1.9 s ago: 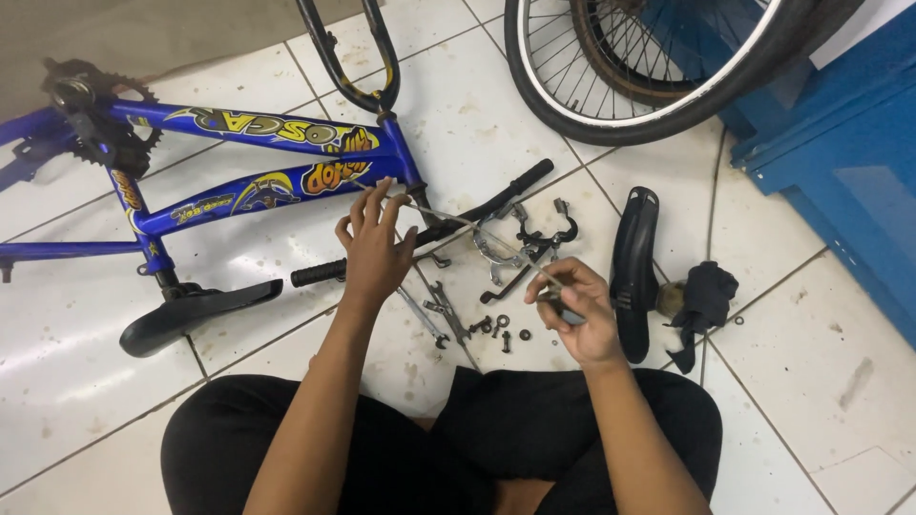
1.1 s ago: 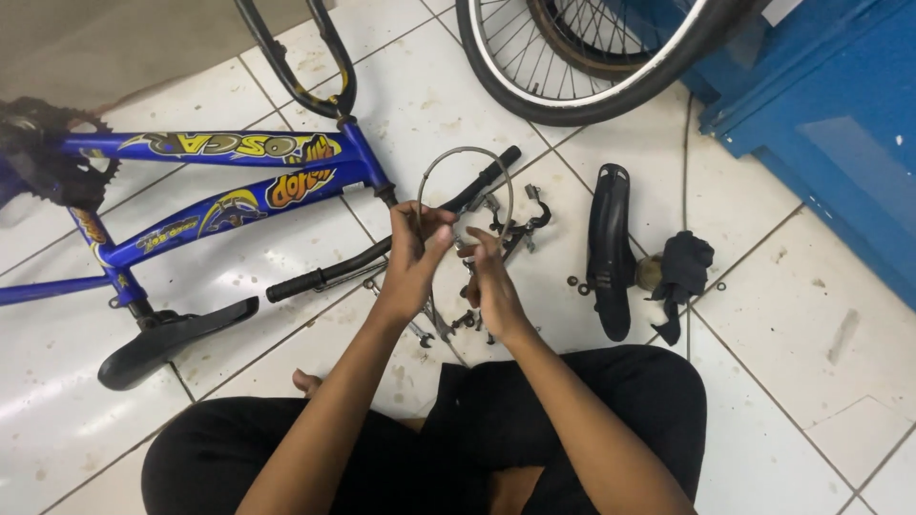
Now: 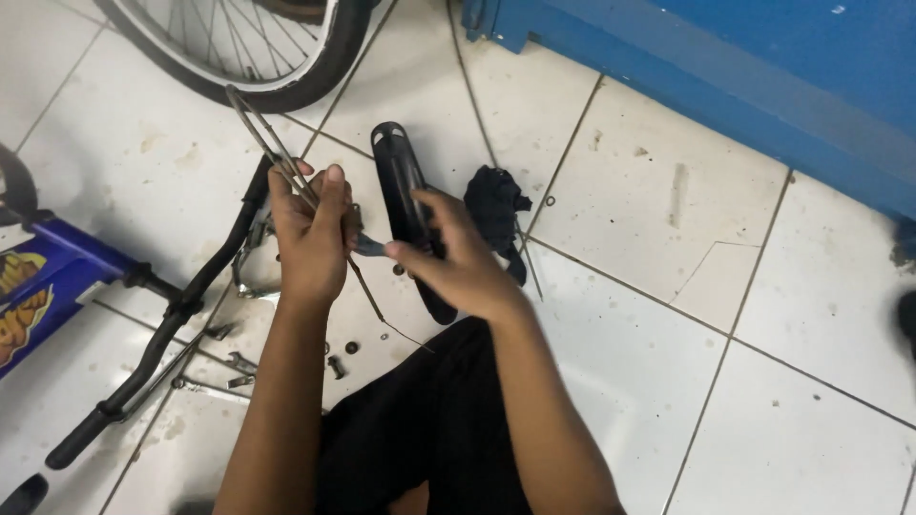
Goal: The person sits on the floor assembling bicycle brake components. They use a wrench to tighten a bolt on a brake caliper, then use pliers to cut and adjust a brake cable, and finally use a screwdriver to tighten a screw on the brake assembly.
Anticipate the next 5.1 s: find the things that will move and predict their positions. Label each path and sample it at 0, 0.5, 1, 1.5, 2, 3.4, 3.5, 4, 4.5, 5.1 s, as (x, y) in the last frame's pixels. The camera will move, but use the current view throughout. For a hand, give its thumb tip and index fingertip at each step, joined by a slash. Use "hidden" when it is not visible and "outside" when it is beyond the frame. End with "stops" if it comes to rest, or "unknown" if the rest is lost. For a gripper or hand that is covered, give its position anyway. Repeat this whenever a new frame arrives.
short brake cable with attached lever: (336, 222) (401, 212) (399, 211) (450, 211) (478, 203) (575, 253) (577, 254) (599, 251) (599, 247) (598, 265)
long gray brake cable: (482, 129) (470, 128) (512, 142) (507, 161) (519, 220) (547, 218) (551, 226) (560, 227) (579, 222) (582, 247)
left hand: (327, 173)/(309, 171) (365, 152)/(359, 157) (349, 145)/(359, 166) (438, 135)/(427, 151) (476, 151)/(454, 148) (571, 197)/(560, 204) (590, 213)/(558, 212) (603, 218)/(585, 229) (624, 241)/(573, 221) (548, 158)/(514, 153)
right hand: (392, 254)/(413, 195) (514, 252)/(519, 237) (588, 236)/(575, 239) (589, 273)/(574, 271) (646, 321)/(647, 314) (568, 289)/(579, 255) (573, 283)/(586, 257) (607, 280)/(609, 250) (609, 268)/(604, 264) (598, 282)/(598, 253)

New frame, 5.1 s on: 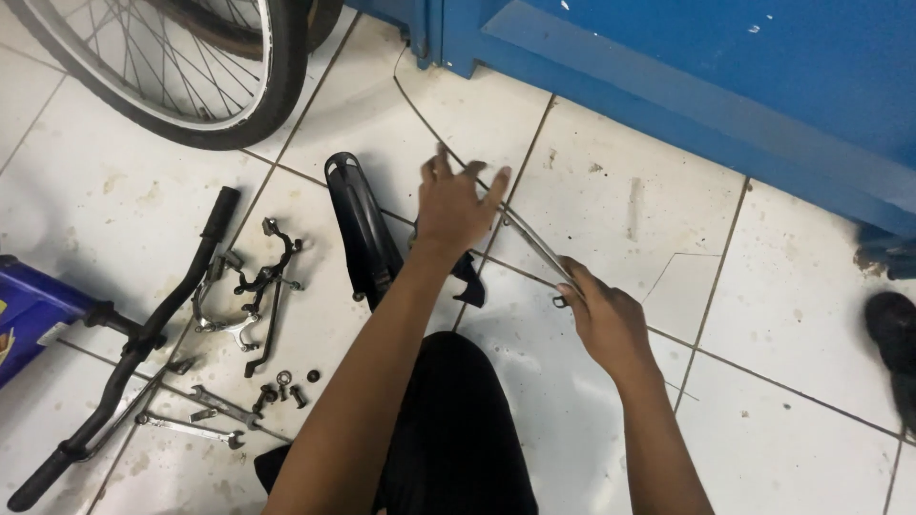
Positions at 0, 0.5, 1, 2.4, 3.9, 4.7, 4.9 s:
short brake cable with attached lever: (561, 275) (522, 291) (581, 240) (612, 159) stops
long gray brake cable: (551, 257) (493, 266) (554, 210) (530, 185) (624, 307) (557, 359) (528, 376)
gray brake lever: hidden hidden hidden hidden hidden (204, 349) (170, 387)
left hand: (511, 172)/(484, 168) (390, 199)/(386, 181) (400, 158)/(390, 140) (327, 191)/(336, 157) (297, 220)/(331, 204) (224, 348)/(234, 324) (185, 382)/(205, 350)
right hand: (564, 291)/(564, 262) (537, 303)/(528, 286) (581, 249)/(582, 248) (386, 60)/(393, 64) (443, 250)/(435, 194) (404, 285)/(388, 290) (372, 305)/(352, 313)

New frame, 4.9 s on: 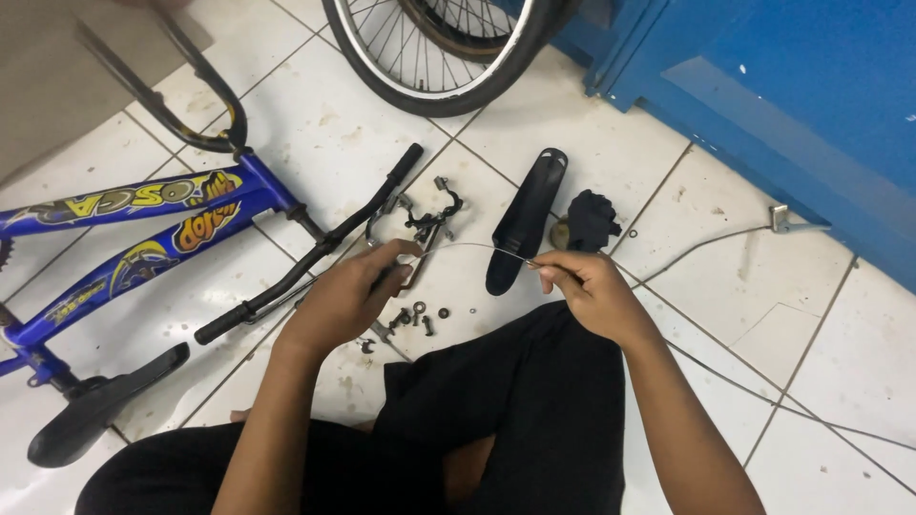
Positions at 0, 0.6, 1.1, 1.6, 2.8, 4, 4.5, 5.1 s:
long gray brake cable: (687, 355) (619, 322) (587, 282) (588, 277) (596, 290) (582, 299) (581, 298) (583, 313)
gray brake lever: (386, 272) (330, 298) hidden hidden hidden hidden hidden hidden
left hand: (403, 271)/(416, 255) (340, 301)/(358, 302) (338, 269)/(351, 239) (333, 261)/(354, 252) (353, 283)/(366, 278) (392, 272)/(398, 277) (388, 270)/(394, 270) (391, 271)/(401, 275)
right hand: (547, 269)/(527, 270) (492, 274)/(482, 282) (439, 235)/(426, 241) (436, 253)/(424, 263) (442, 257)/(432, 262) (423, 265)/(418, 275) (423, 263)/(418, 275) (426, 266)/(423, 280)

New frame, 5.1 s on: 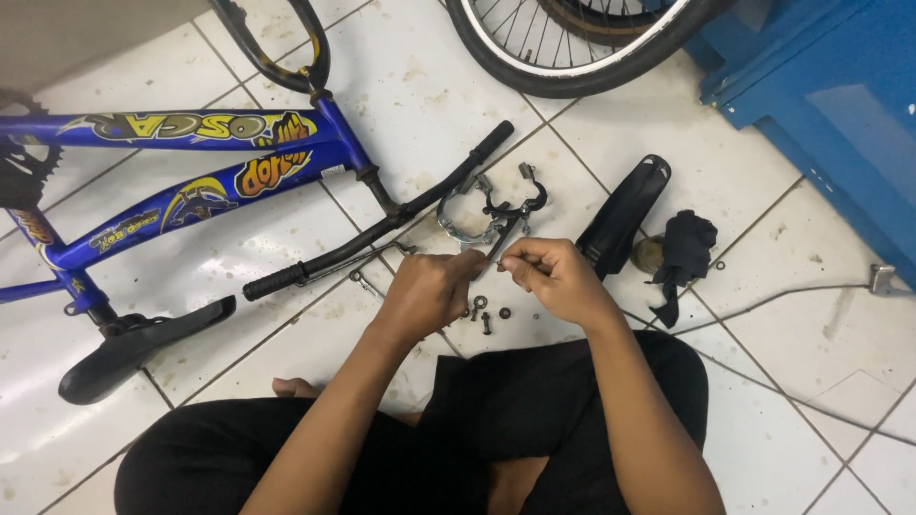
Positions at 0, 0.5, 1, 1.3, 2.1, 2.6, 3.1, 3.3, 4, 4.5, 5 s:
long gray brake cable: (687, 346) (705, 372) (704, 374) (703, 381) (686, 342) (701, 372) (709, 372) (706, 370) (702, 365) (684, 343) (690, 345)
gray brake lever: hidden hidden (407, 272) (419, 264) (391, 242) (409, 256) (408, 241) hidden hidden hidden hidden
left hand: (471, 263)/(479, 268) (471, 257)/(476, 263) (437, 273)/(428, 285) (409, 286)/(447, 237) (415, 246)/(418, 236) (444, 243)/(440, 270) (431, 239)/(432, 222) (461, 242)/(472, 251) (469, 263)/(480, 267) (477, 269)/(483, 277) (468, 267)/(481, 269)
right hand: (507, 262)/(501, 277) (516, 261)/(507, 265) (534, 246)/(528, 254) (569, 223)/(561, 230) (531, 266)/(526, 266) (526, 259)/(527, 246) (525, 255)/(523, 245) (510, 258)/(509, 251) (509, 269)/(504, 269) (510, 274)/(508, 274) (506, 272)/(504, 280)

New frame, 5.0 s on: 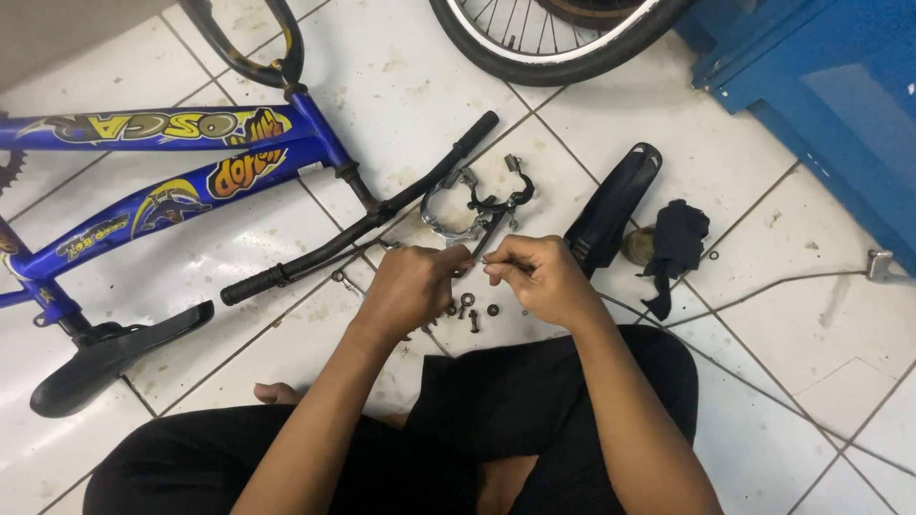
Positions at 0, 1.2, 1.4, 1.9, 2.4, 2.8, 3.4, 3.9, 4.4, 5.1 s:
long gray brake cable: (680, 339) (688, 373) (691, 385) (691, 408) (449, 231) (466, 221) (479, 343) (409, 357) (385, 359) (389, 359)
gray brake lever: hidden (370, 258) (348, 223) (358, 223) (483, 158) (479, 82) (634, 106) hidden hidden hidden
left hand: (452, 263)/(467, 264) (398, 256)/(404, 260) (366, 230)/(374, 208) (422, 229)/(437, 221) (454, 261)/(463, 276) (479, 293)/(484, 282) (449, 242)/(476, 244) (380, 233)/(395, 227) (378, 246)/(391, 237) (382, 250)/(401, 251)
right hand: (491, 268)/(489, 275) (502, 240)/(497, 249) (505, 238)/(499, 246) (464, 286)/(456, 293) (457, 212)/(442, 187) (482, 130)/(469, 109) (560, 154)/(560, 142) (469, 202)/(468, 217) (417, 237)/(420, 239) (416, 236)/(412, 248)

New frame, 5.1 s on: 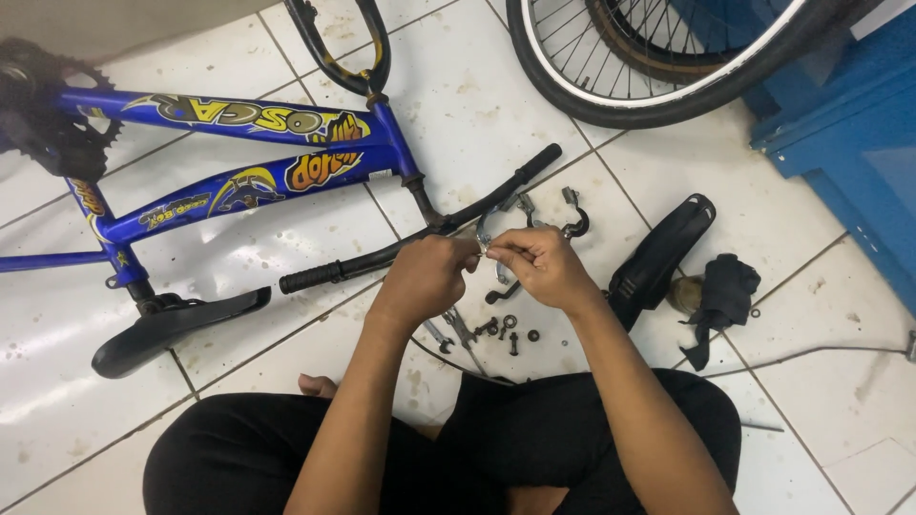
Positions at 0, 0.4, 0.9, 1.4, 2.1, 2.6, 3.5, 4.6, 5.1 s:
gray brake lever: hidden hidden hidden hidden hidden hidden hidden (589, 243) (585, 222)
left hand: (458, 259)/(473, 263) (454, 251)/(468, 248) (461, 258)/(474, 255) (460, 262)/(472, 258) (476, 254)/(486, 247) (474, 258)/(488, 254) (467, 258)/(487, 254) (435, 231)/(454, 226) (469, 225)/(482, 225)
right hand: (492, 251)/(486, 261) (521, 244)/(523, 261) (518, 248)/(521, 262) (515, 249)/(501, 252) (507, 244)/(508, 267) (503, 250)/(500, 266) (499, 251)/(499, 269) (576, 224)/(565, 210) (578, 204)/(575, 211)

